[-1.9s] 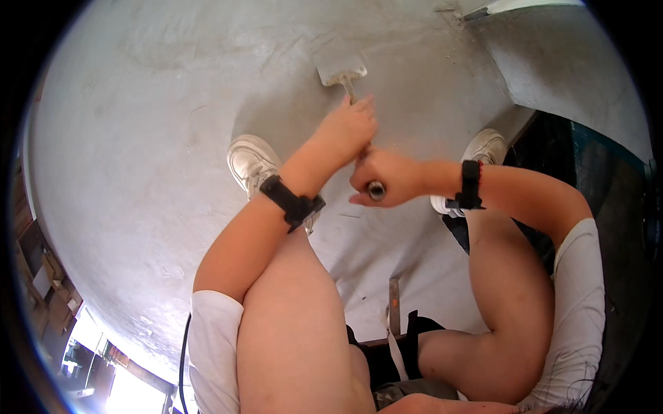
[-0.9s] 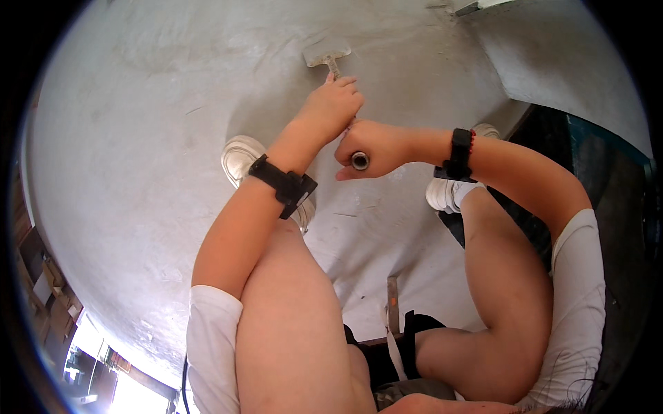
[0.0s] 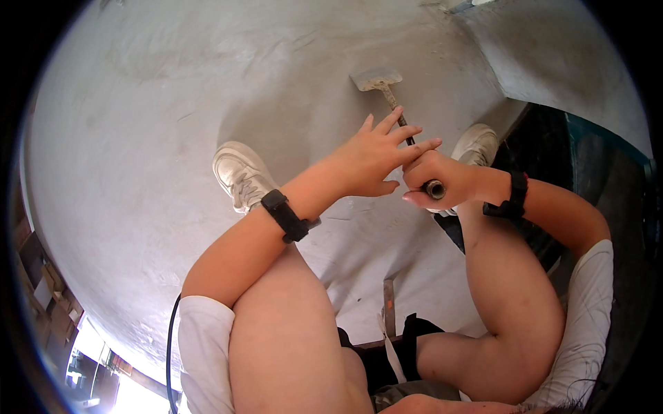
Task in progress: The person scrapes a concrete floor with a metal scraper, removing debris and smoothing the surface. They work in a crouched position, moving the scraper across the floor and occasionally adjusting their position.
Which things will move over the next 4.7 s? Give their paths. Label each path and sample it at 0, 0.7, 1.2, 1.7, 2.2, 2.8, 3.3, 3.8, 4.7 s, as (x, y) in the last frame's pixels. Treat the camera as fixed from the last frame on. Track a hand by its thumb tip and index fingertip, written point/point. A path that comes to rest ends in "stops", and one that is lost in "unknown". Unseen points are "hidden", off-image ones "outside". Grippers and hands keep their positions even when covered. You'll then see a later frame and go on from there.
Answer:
long-handled metal scraper: (398, 112) (388, 78) (406, 102) (405, 107) (437, 120) (448, 119) (442, 107) (419, 71) (376, 25)
left hand: (395, 175)/(427, 142) (384, 142)/(403, 102) (401, 163)/(423, 124) (410, 165)/(429, 128) (426, 191)/(449, 138) (410, 173)/(428, 135) (404, 163)/(418, 125) (413, 158)/(425, 116) (443, 60)/(424, 45)
right hand: (409, 201)/(430, 193) (388, 161)/(404, 155) (409, 190)/(422, 183) (398, 186)/(415, 180) (438, 187)/(454, 180) (475, 163)/(468, 151) (474, 151)/(464, 128) (453, 117)/(440, 94) (390, 66)/(386, 55)

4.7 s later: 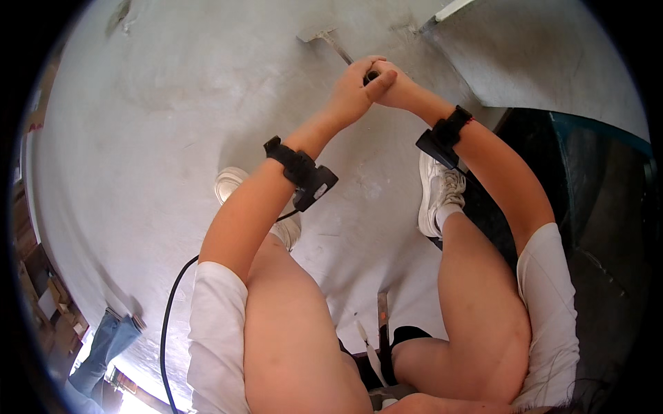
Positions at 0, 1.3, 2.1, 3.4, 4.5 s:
long-handled metal scraper: (345, 57) (370, 117) (388, 87) (376, 84) (406, 108)
left hand: (400, 82)/(388, 69) (434, 173)/(421, 138) (432, 129)/(420, 107) (420, 125)/(397, 114) (459, 164)/(450, 136)
right hand: (362, 92)/(358, 82) (401, 163)/(400, 157) (395, 128)/(392, 119) (385, 122)/(385, 118) (428, 161)/(426, 147)

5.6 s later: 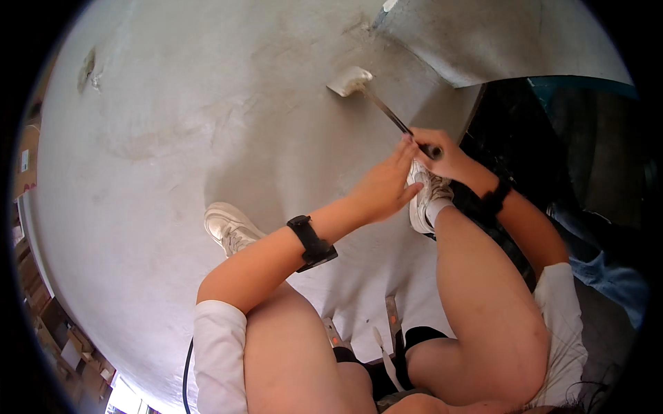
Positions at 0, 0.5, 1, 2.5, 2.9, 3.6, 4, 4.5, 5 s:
long-handled metal scraper: (386, 111) (396, 119) (385, 83) (376, 77) (400, 104) (382, 74) (430, 117) (402, 73) (398, 91)
left hand: (419, 184)/(414, 140) (393, 178)/(377, 136) (398, 175)/(388, 130) (420, 123)/(404, 95) (441, 156)/(431, 123) (420, 125)/(411, 92) (462, 178)/(465, 142) (434, 127)/(429, 92) (432, 144)/(424, 117)
right hand: (407, 147)/(412, 146) (421, 153)/(423, 151) (401, 111)/(411, 117) (394, 124)/(392, 115) (418, 154)/(418, 146) (395, 122)/(393, 114) (446, 167)/(446, 162) (415, 122)/(413, 112) (413, 138)/(412, 129)

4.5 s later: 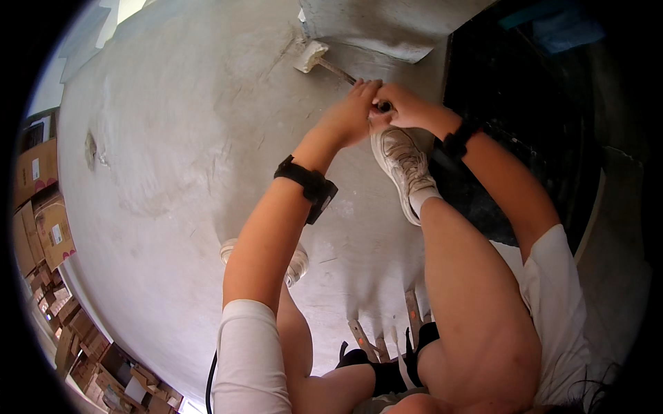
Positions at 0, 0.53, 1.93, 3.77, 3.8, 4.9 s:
long-handled metal scraper: (342, 75) (341, 95) (371, 147) (333, 154) (329, 155) (320, 143)
left hand: (390, 118)/(377, 82) (388, 139)/(376, 112) (256, 194)/(261, 186) (324, 179)/(319, 156) (327, 177)/(321, 155) (330, 150)/(331, 148)
right hand: (375, 117)/(370, 108) (375, 135)/(372, 127) (407, 127)/(404, 128) (345, 123)/(342, 118) (340, 127)/(338, 122) (299, 109)/(299, 107)

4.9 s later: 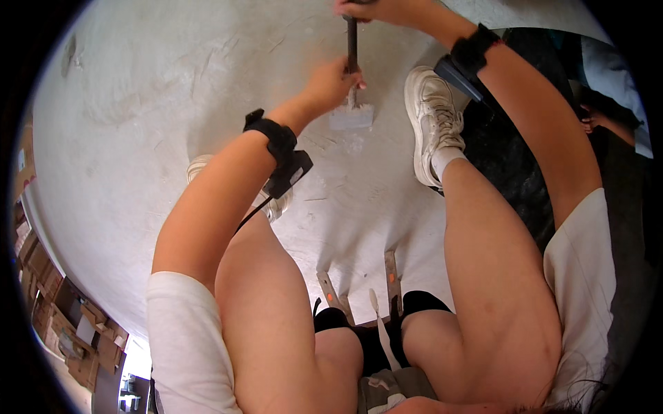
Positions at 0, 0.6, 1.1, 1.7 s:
long-handled metal scraper: (352, 62) (355, 60) (349, 90) (500, 80)
left hand: (357, 75)/(357, 74) (360, 77)/(358, 75) (342, 115)/(344, 106) (205, 305)/(199, 293)
right hand: (348, 17)/(346, 16) (344, 15)/(345, 13) (359, 59)/(380, 56) (514, 56)/(515, 84)

